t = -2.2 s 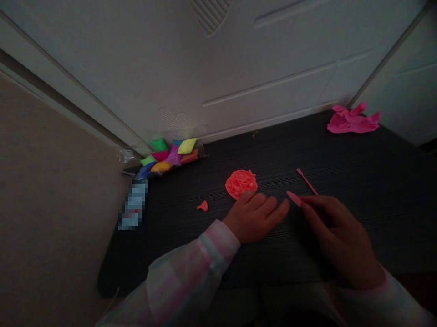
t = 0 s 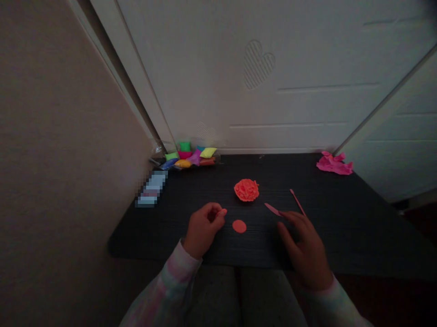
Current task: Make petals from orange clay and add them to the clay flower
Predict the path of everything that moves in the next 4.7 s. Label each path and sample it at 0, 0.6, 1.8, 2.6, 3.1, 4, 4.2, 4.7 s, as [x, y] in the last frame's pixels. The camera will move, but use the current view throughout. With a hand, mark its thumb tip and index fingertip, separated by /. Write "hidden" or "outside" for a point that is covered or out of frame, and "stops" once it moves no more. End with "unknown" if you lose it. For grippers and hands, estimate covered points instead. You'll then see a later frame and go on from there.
small irregular orange clay lump: [223, 212] [247, 244] [244, 204] [240, 204] [240, 208] [221, 189] stops
left hand: [225, 212]/[223, 216] [252, 247]/[247, 245] [241, 211]/[244, 208] [242, 209]/[239, 203] [242, 214]/[242, 214] [222, 190]/[223, 186] [225, 193]/[225, 190] [227, 209]/[231, 200]
right hand: [279, 226]/[277, 215] [250, 254]/[245, 242] [243, 207]/[239, 207] [243, 213]/[242, 210] [243, 212]/[243, 215] [248, 205]/[244, 205] [242, 210]/[251, 214] [266, 214]/[269, 214]

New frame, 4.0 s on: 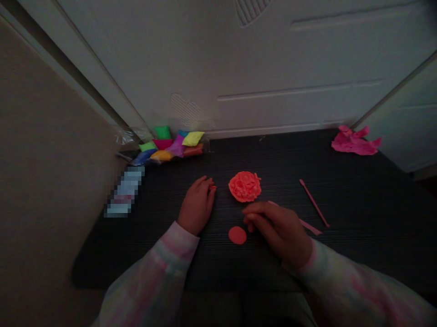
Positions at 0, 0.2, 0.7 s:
left hand: [214, 189]/[215, 182] [218, 192]/[218, 188] [221, 217]/[225, 204]
right hand: [249, 216]/[242, 215] [240, 224]/[253, 227] [275, 229]/[278, 227]

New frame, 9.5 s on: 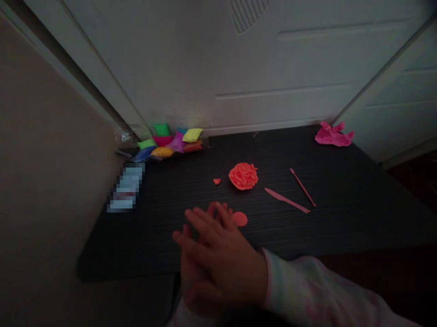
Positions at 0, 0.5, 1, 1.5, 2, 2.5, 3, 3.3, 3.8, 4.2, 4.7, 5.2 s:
flat orange clay disc: [240, 219] [240, 219] [240, 219] [255, 212] hidden hidden hidden hidden [256, 221] stops
left hand: [221, 232]/[223, 204] [208, 213]/[217, 227] [237, 216]/[238, 214] [234, 217]/[235, 207] [212, 193]/[216, 193] [202, 186]/[207, 186] [202, 187]/[207, 186] [203, 187]/[208, 187] [203, 188]/[208, 187] [201, 188]/[208, 183] [201, 184]/[200, 171] [201, 184]/[196, 167]
right hand: [174, 309]/[166, 234] [238, 235]/[226, 212] [255, 221]/[248, 210] [262, 220]/[252, 214] [241, 204]/[230, 195] [225, 202]/[219, 193] [238, 200]/[229, 195] [233, 201]/[226, 192] [237, 191]/[231, 185] [235, 190]/[233, 184] [234, 192]/[229, 186] [239, 192]/[237, 185]

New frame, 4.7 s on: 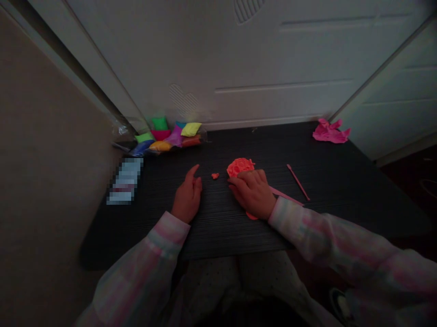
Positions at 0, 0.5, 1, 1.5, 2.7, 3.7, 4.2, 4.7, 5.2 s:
right hand: [232, 187]/[227, 181] [237, 187]/[234, 180] [249, 177]/[243, 172] [245, 180]/[240, 174] [258, 216]/[254, 210] [228, 198]/[227, 196] [220, 203]/[219, 201] [237, 183]/[233, 183] [227, 192]/[223, 187]

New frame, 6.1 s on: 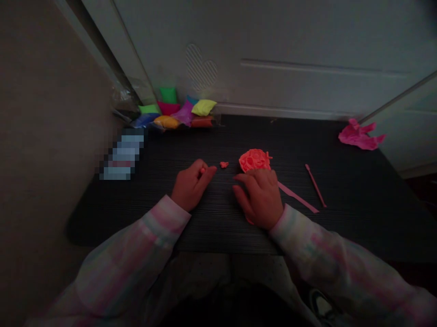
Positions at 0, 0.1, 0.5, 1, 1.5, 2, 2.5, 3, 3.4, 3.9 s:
tiny orange clay ball: [203, 170] [203, 169] [206, 171] [211, 174] [215, 177] [221, 178] [227, 179] [279, 205] [274, 202] [276, 199]
left hand: [214, 167]/[207, 180] [216, 169]/[206, 179] [203, 164]/[206, 179] [207, 162]/[209, 150] [225, 181]/[215, 182] [211, 166]/[217, 168] [230, 184]/[235, 174] [292, 210]/[274, 208] [282, 206]/[270, 204] [277, 204]/[273, 201]
right hand: [236, 186]/[235, 180] [241, 184]/[240, 179] [225, 197]/[226, 191] [281, 164]/[275, 161] [297, 159]/[288, 155] [293, 159]/[286, 156] [349, 171]/[344, 165] [299, 200]/[298, 193] [301, 199]/[299, 198] [296, 201]/[297, 200]

